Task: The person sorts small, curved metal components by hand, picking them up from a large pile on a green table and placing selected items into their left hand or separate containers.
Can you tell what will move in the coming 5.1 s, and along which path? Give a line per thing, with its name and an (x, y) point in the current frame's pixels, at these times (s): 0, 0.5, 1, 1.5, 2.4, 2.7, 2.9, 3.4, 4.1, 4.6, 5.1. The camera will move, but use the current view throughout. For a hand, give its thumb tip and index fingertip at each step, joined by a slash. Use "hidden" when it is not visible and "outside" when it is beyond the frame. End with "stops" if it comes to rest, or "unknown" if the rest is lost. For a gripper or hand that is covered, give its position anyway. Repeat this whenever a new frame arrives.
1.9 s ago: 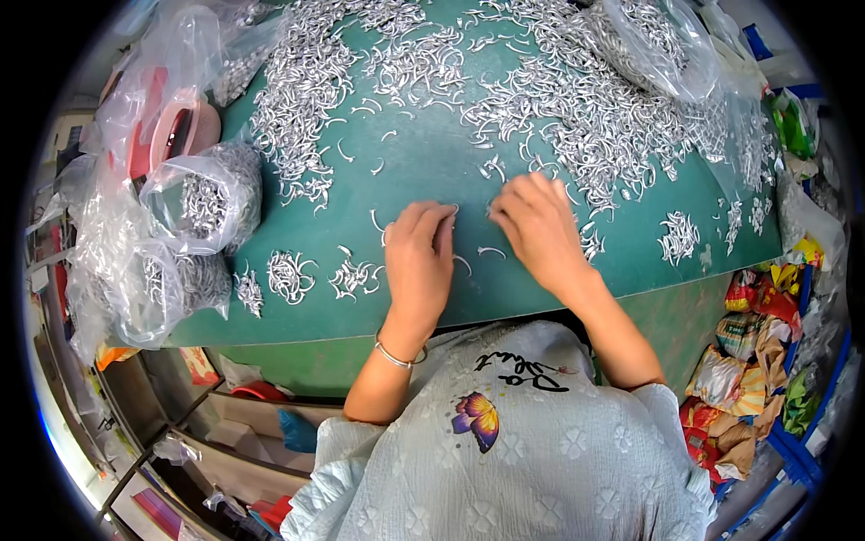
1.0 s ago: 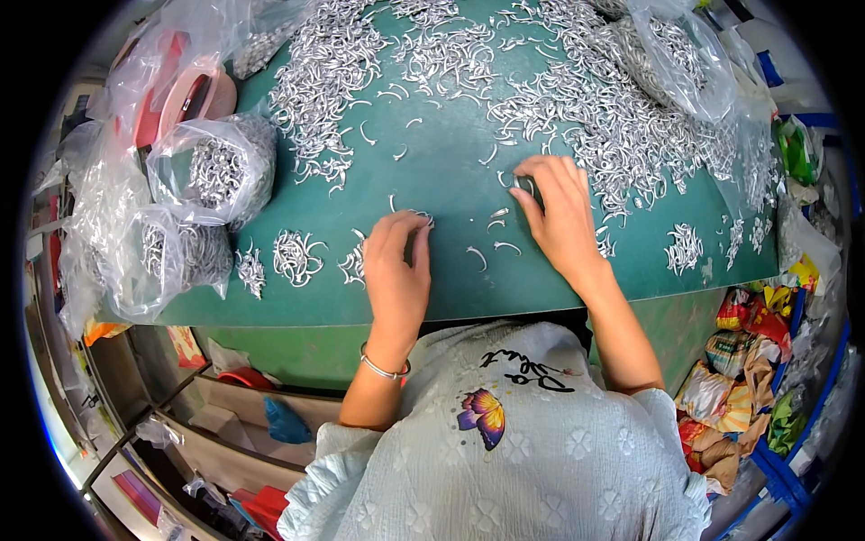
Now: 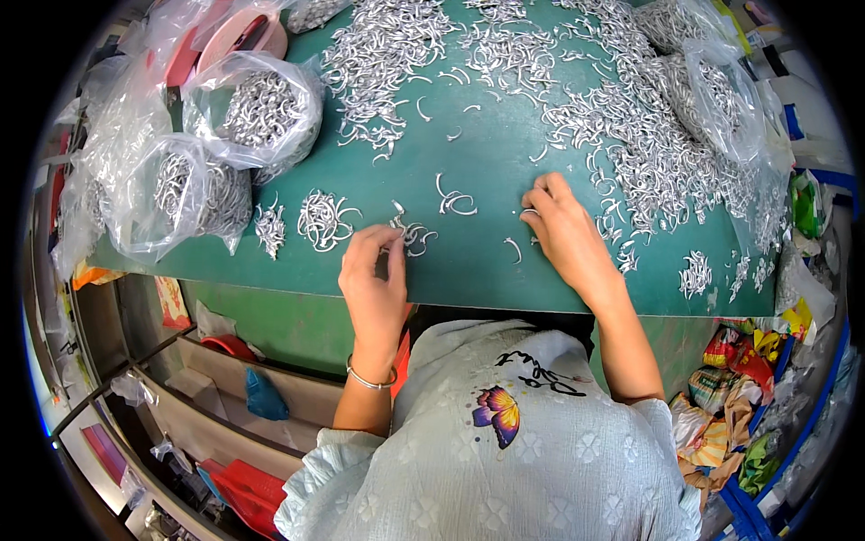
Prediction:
thin silver metal arc: hidden (539, 155) (538, 179) (478, 184) (531, 225) hidden hidden hidden hidden hidden hidden
short curved silver metal piece: (418, 253) (418, 253) (461, 247) (458, 243) (479, 247) (502, 252) (495, 249) (495, 247) (466, 246) (414, 233) hidden
left hand: (398, 241)/(396, 233) (396, 246)/(394, 237) (455, 259)/(459, 248) (451, 258)/(451, 247) (474, 259)/(474, 243) (490, 260)/(495, 244) (484, 255)/(489, 243) (487, 252)/(492, 239) (458, 253)/(461, 233) (417, 248)/(411, 226) (422, 238)/(419, 226)
right hand: (528, 218)/(533, 206) (451, 227)/(445, 209) (554, 192)/(554, 176) (479, 191)/(480, 183) (546, 233)/(548, 219) (536, 222)/(537, 214) (555, 234)/(557, 224) (649, 260)/(661, 249) (578, 239)/(600, 204) (595, 238)/(612, 209) (600, 258)/(607, 243)

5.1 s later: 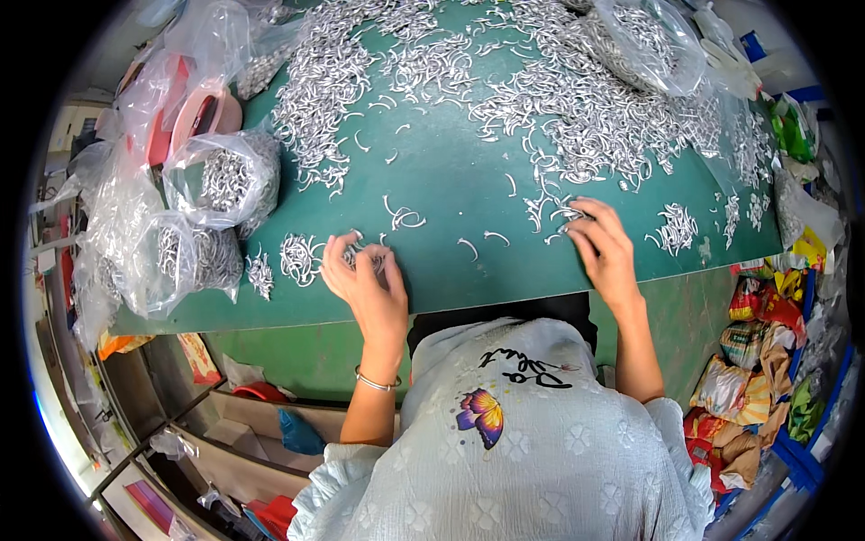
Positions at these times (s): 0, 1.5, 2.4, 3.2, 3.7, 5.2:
curved silver metal piece: (497, 235) (472, 238) stops
left hand: (389, 257)/(382, 247) (524, 281)/(526, 267) (535, 266)/(536, 241) (522, 268)/(528, 243) (524, 271)/(532, 251) (518, 265)/(526, 250)
right hand: (569, 236)/(571, 220) (565, 229)/(569, 216) (535, 215)/(541, 213) (586, 210)/(583, 201) (610, 196)/(604, 184) (570, 231)/(575, 225)

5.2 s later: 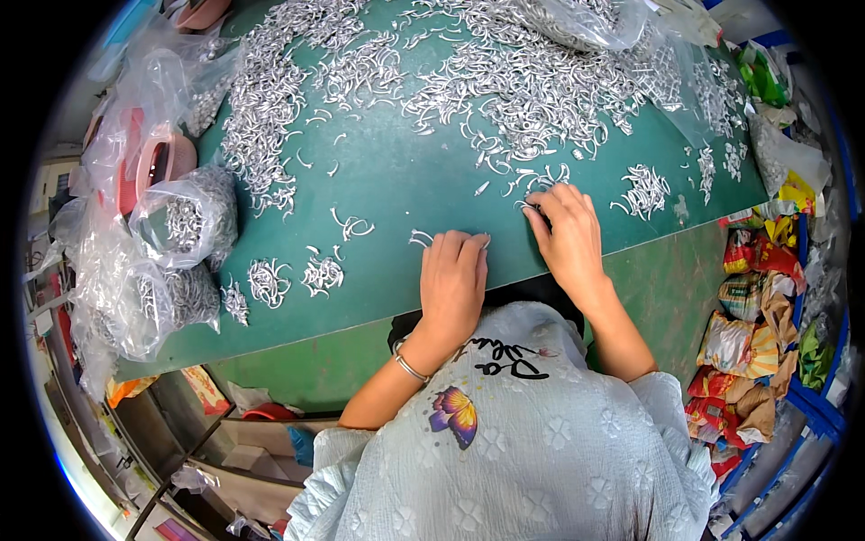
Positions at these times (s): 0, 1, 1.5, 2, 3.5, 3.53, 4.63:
long silver metal arc: hidden hidden (562, 180) (387, 214) (371, 210) stops
left hand: (479, 254)/(484, 238) (481, 254)/(486, 239) (485, 253)/(489, 239) (497, 270)/(502, 246) (493, 266)/(498, 250) stops
right hand: (530, 211)/(533, 204) (539, 177)/(544, 176) (559, 186)/(563, 182) (392, 196)/(393, 188) (535, 177)/(537, 171) (531, 177)/(532, 171) (539, 172)/(528, 166)

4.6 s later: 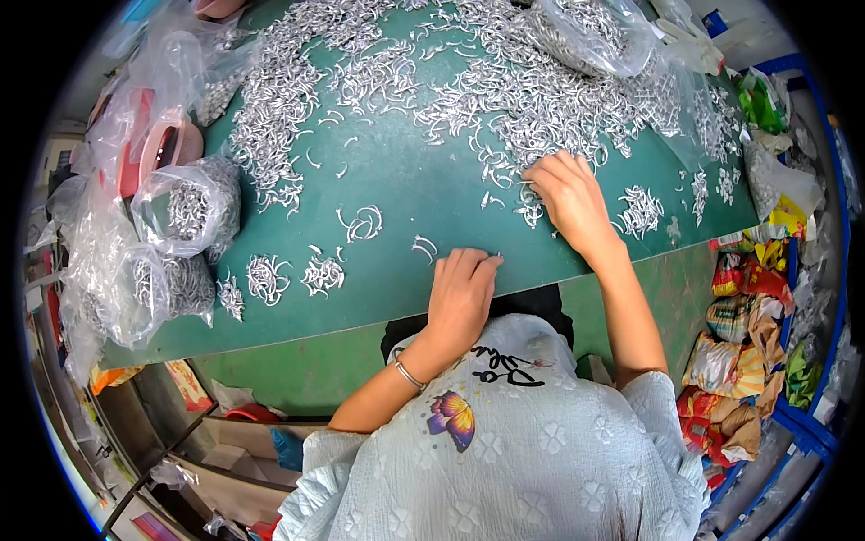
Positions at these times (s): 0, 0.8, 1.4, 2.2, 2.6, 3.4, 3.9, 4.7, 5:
long silver metal arc: hidden hidden hidden hidden hidden hidden (635, 208) (651, 209) (449, 221)
right hand: (541, 190)/(530, 183) (542, 183)/(540, 180) (594, 188)/(604, 190) (581, 204)/(599, 174) (557, 202)/(577, 173) (644, 211)/(646, 210) (634, 214)/(637, 207) (645, 211)/(647, 212) (469, 224)/(475, 218)

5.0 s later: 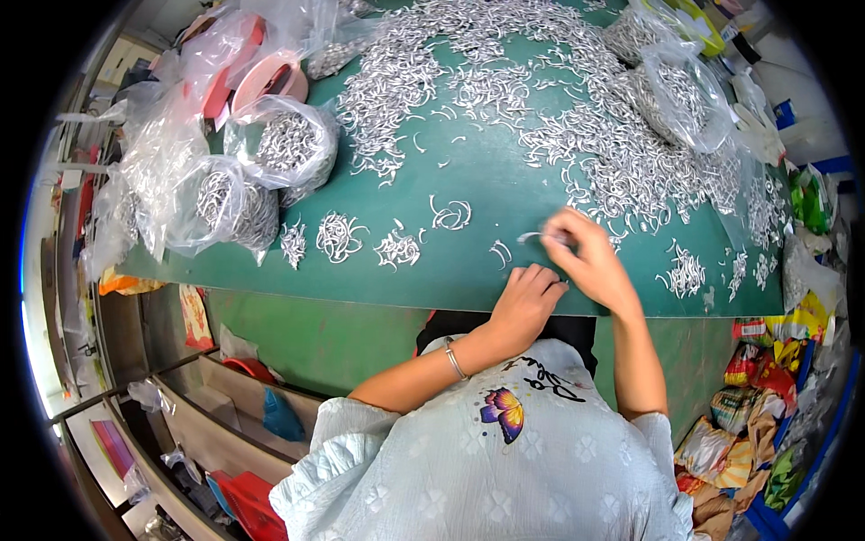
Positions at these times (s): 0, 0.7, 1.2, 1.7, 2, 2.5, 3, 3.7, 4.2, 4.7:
long silver metal arc: (528, 235) (480, 216) (480, 216) hidden hidden hidden hidden hidden hidden hidden
left hand: (552, 301)/(567, 286) (553, 306)/(566, 292) (553, 307)/(568, 288) (533, 292)/(548, 282) (533, 286)/(549, 276) (533, 276)/(542, 250) (533, 274)/(535, 259) (506, 272)/(507, 263) (518, 269)/(519, 247) (564, 254)/(566, 219)
right hand: (547, 242)/(553, 239) (508, 221)/(500, 202) (499, 231)/(505, 216) (584, 239)/(595, 211) (623, 219)/(626, 207) (604, 229)/(607, 223) (579, 254)/(584, 244) (566, 257)/(570, 241) (554, 266)/(552, 255) (628, 249)/(636, 232)

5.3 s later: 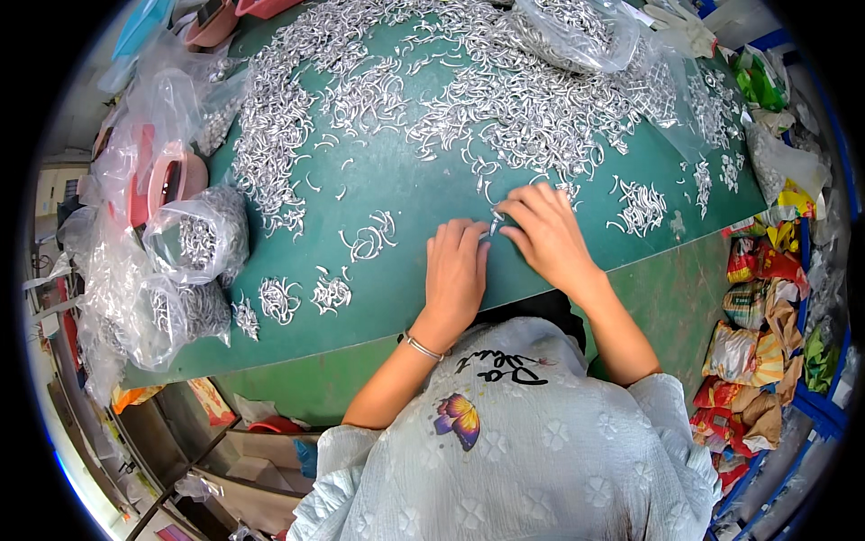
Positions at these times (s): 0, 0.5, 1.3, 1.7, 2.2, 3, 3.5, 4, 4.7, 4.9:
small bunch of short metal pieces: (488, 233) (471, 239) (472, 252) hidden hidden (461, 253) (454, 255) stops
left hand: (484, 248)/(483, 225) (471, 249)/(471, 230) (464, 266)/(473, 242) (472, 270)/(478, 256) (471, 271)/(474, 258) (467, 260)/(464, 238) (491, 275)/(499, 256) (510, 280)/(520, 258) (512, 283)/(528, 263) (495, 288)/(523, 260)
right hand: (510, 225)/(508, 211) (496, 244)/(491, 235) (489, 240)/(485, 227) (506, 205)/(498, 194) (544, 202)/(543, 186) (512, 249)/(516, 240) (526, 241)/(533, 230) (537, 246)/(537, 234) (560, 178)/(563, 164) (567, 200)/(568, 187)

